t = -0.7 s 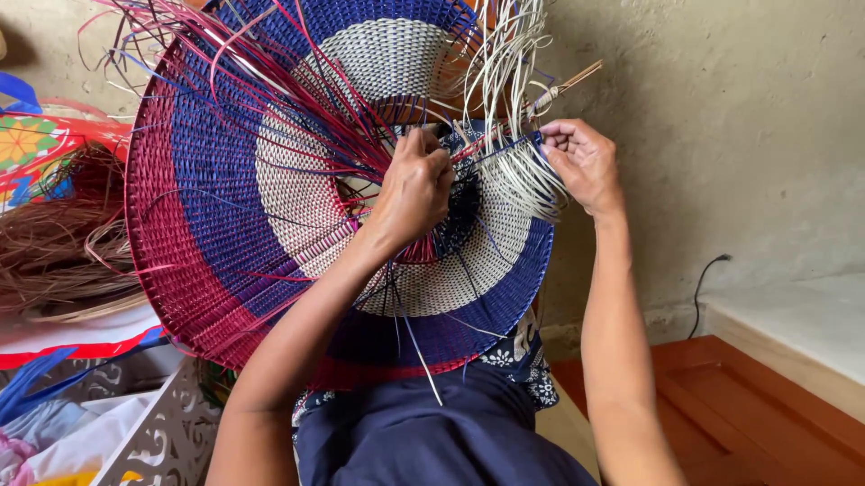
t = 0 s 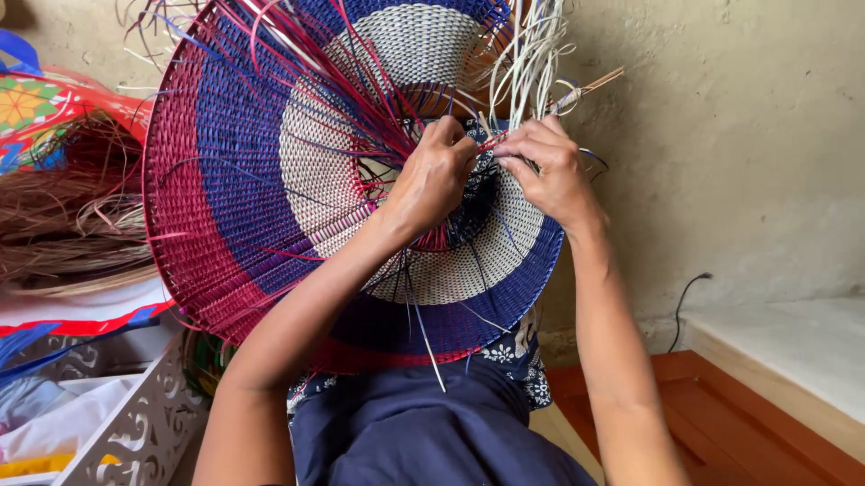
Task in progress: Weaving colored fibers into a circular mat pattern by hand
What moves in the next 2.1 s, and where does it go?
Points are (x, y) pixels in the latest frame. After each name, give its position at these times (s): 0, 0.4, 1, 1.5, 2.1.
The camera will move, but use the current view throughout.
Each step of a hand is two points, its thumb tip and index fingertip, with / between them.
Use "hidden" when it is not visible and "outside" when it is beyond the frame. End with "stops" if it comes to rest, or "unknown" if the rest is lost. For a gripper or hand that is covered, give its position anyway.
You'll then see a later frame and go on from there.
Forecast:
left hand: (472, 157)/(466, 162) (480, 113)/(473, 109) (499, 99)/(485, 99) (515, 90)/(502, 93) (483, 128)/(494, 127)
right hand: (497, 158)/(493, 153) (507, 157)/(493, 148) (505, 153)/(500, 144) (514, 149)/(510, 143) (512, 143)/(507, 145)

